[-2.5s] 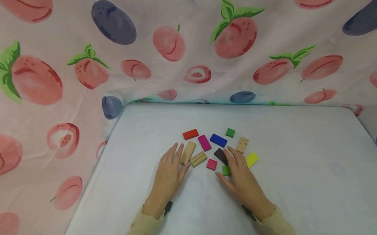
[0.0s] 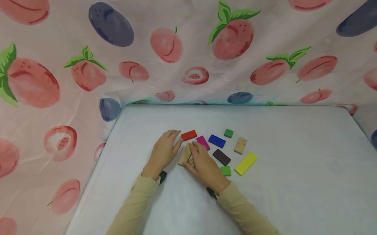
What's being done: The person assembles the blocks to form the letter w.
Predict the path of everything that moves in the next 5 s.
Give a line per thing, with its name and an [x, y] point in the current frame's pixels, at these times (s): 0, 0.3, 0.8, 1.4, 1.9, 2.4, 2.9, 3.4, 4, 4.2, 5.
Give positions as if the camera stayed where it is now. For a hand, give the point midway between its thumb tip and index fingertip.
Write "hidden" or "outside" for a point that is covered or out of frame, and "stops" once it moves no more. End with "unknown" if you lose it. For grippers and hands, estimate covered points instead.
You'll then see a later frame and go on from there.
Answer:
red rectangular block: [189, 135] [189, 135] [189, 135] [189, 135] [189, 135] [188, 135] [186, 135] [184, 136] stops

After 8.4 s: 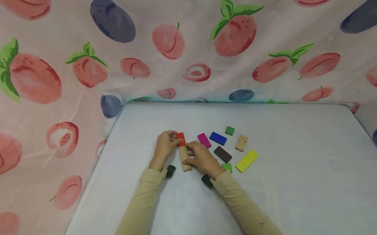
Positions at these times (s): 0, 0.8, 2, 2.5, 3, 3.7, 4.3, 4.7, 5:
left hand: [181, 137] [180, 136] [187, 151] [188, 154] unknown
right hand: [184, 154] [185, 153] [196, 158] [197, 161] [198, 158] [206, 161] [209, 164] stops

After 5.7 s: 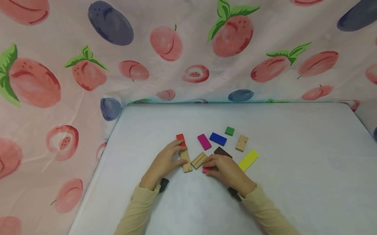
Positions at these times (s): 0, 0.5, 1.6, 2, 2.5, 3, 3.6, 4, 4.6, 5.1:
pink square block: [207, 169] [203, 173] [196, 176] stops
right hand: [205, 171] [202, 174] [195, 177] [193, 178] [193, 178] [192, 178] [192, 177] [194, 169] [197, 163] [197, 163]

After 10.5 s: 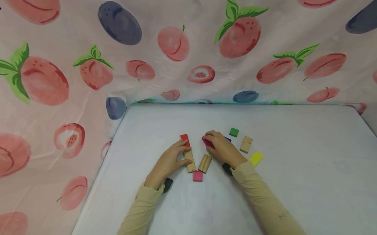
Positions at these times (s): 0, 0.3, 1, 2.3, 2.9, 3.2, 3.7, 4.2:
right hand: [205, 143] [206, 143] [207, 144] [207, 149] [206, 149] [206, 149] [206, 152] [208, 154]

